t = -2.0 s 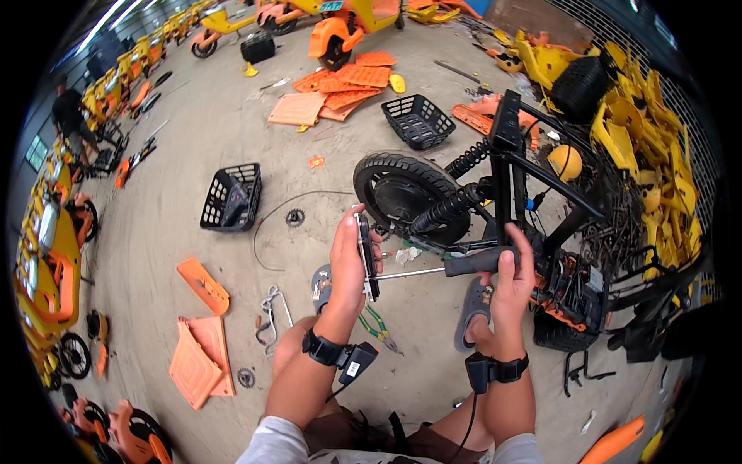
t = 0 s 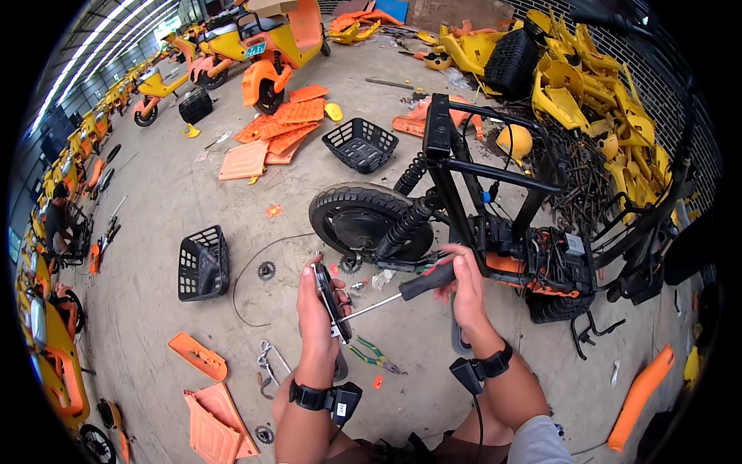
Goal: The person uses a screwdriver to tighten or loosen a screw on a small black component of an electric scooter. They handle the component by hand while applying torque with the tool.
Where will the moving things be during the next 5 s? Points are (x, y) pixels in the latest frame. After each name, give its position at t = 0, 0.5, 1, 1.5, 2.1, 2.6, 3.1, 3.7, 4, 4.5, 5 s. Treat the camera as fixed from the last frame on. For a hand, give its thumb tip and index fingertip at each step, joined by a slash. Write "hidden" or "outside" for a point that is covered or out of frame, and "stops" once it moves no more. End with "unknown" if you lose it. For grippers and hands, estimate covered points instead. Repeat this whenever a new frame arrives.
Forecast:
black and red screwdriver: (410, 289) (401, 288) (424, 293) (384, 296) (396, 295) (416, 295) (402, 297) (403, 295) (414, 294) (417, 293) (408, 295)
black oval scooter component with metal tabs: (332, 300) (317, 301) (339, 301) (305, 305) (312, 301) (332, 298) (316, 300) (323, 303) (335, 300) (336, 298) (324, 299)
left hand: (305, 270)/(321, 258) (295, 269)/(309, 258) (318, 271)/(329, 260) (276, 276)/(291, 265) (289, 275)/(302, 263) (307, 274)/(316, 259) (291, 277)/(302, 262) (298, 275)/(310, 262) (310, 273)/(319, 259) (310, 269)/(316, 254) (285, 272)/(309, 252)
right hand: (455, 259)/(441, 253) (440, 263)/(429, 252) (453, 258)/(451, 271) (427, 269)/(415, 268) (426, 265)/(421, 271) (445, 262)/(436, 273) (429, 268)/(425, 271) (436, 278)/(430, 265) (442, 268)/(440, 268) (451, 265)/(448, 268) (444, 271)/(443, 265)

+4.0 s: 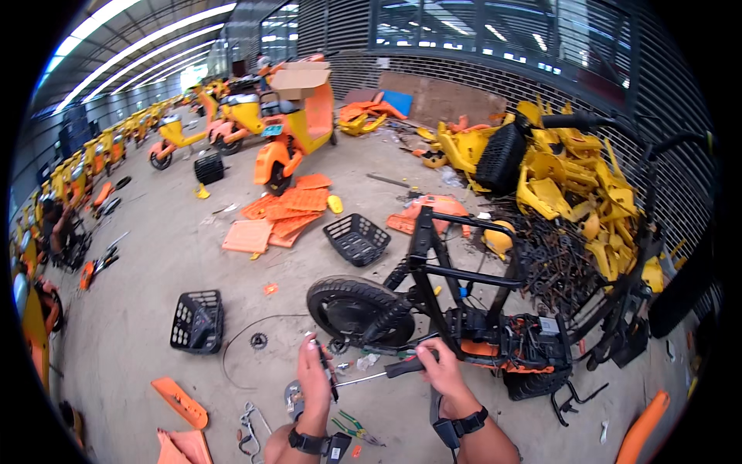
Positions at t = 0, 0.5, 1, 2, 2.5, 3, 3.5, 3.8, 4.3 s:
left hand: (309, 346)/(316, 336) (310, 342)/(315, 331) (289, 341)/(309, 329) (294, 342)/(316, 331) (296, 340)/(317, 330) (299, 339)/(320, 328) (292, 340)/(314, 328) (289, 342)/(309, 331) (296, 341)/(314, 331)
right hand: (419, 350)/(418, 350) (426, 347)/(424, 350) (419, 351)/(419, 347) (441, 347)/(439, 354) (434, 347)/(432, 355) (436, 346)/(436, 356) (429, 347)/(429, 356) (420, 353)/(421, 356) (423, 357)/(424, 351)

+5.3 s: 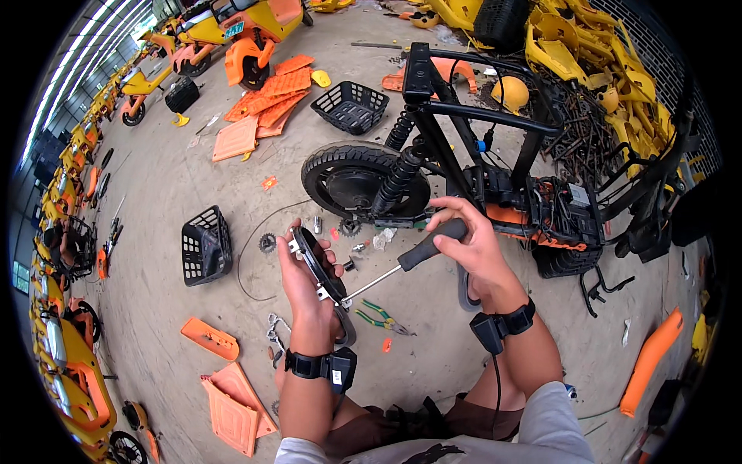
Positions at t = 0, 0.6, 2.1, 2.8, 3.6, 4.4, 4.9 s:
black and red screwdriver: (408, 260) (417, 256) (415, 256) (419, 257) (418, 250) (428, 251) (413, 249)
black oval scooter component with metal tabs: (319, 266) (330, 264) (327, 265) (330, 264) (329, 261) (342, 261) (325, 264)
left hand: (280, 239)/(301, 221) (292, 235)/(314, 218) (288, 238)/(310, 222) (290, 236)/(312, 220) (294, 238)/(313, 221) (308, 236)/(327, 220) (290, 242)/(310, 225)
right hand: (435, 235)/(433, 204) (452, 236)/(445, 202) (447, 225)/(438, 196) (461, 235)/(443, 195) (450, 216)/(441, 194) (471, 212)/(454, 199) (456, 208)/(443, 214)

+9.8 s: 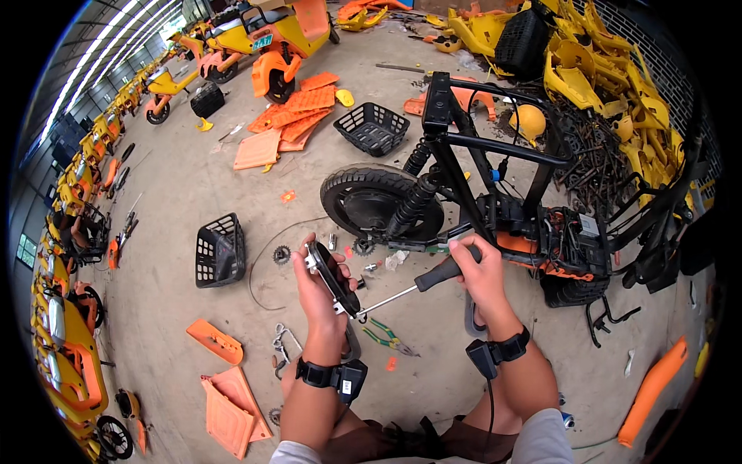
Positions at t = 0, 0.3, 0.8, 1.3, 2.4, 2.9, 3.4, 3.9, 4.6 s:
black and red screwdriver: (425, 281) (431, 283) (449, 260) (437, 271) (429, 249) (424, 251) stops
black oval scooter component with metal tabs: (334, 278) (340, 276) (338, 280) (337, 280) (353, 289) (354, 289) (350, 283) (350, 292) (355, 301)
left hand: (295, 253)/(316, 237) (302, 250)/(322, 234) (299, 252)/(323, 235) (296, 252)/(325, 233) (323, 254)/(340, 233) (329, 253)/(340, 231) (333, 254)/(337, 233) (340, 258)/(350, 247) (342, 259)/(356, 253)
right hand: (452, 242)/(453, 253) (459, 249)/(458, 251) (484, 228)/(474, 236) (438, 253)/(442, 252) (481, 234)/(462, 228) (473, 234)/(456, 229) (464, 227)/(448, 233) (462, 228)/(449, 235) (457, 232)/(450, 242)

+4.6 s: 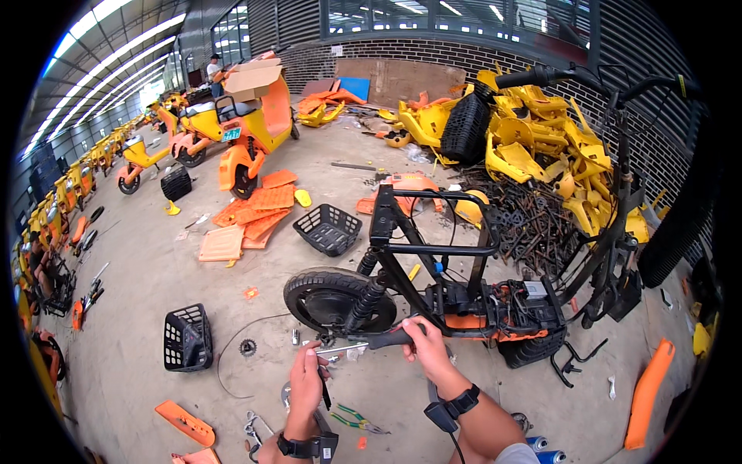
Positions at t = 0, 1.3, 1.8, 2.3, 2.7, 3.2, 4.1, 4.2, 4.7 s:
black and red screwdriver: (377, 341) (381, 340) (380, 340) (382, 340) (380, 340) (384, 341) (395, 338) (401, 334) (415, 295)
black oval scooter component with metal tabs: (323, 385) (318, 365) (332, 381) (334, 383) (331, 383) (332, 384) (332, 377) (343, 379) (304, 362)
left hand: (310, 350)/(322, 345) (323, 355)/(323, 343) (333, 357)/(322, 337) (334, 359)/(328, 345) (332, 359)/(328, 347) (331, 360)/(332, 350) (339, 358)/(335, 350) (345, 353)/(341, 343) (267, 348)/(282, 338)
right hand: (407, 322)/(402, 331) (411, 319)/(408, 328) (408, 320)/(406, 329) (410, 319)/(407, 326) (410, 319)/(407, 326) (413, 319)/(410, 324) (420, 319)/(418, 320) (430, 312)/(425, 317) (434, 302)/(419, 308)

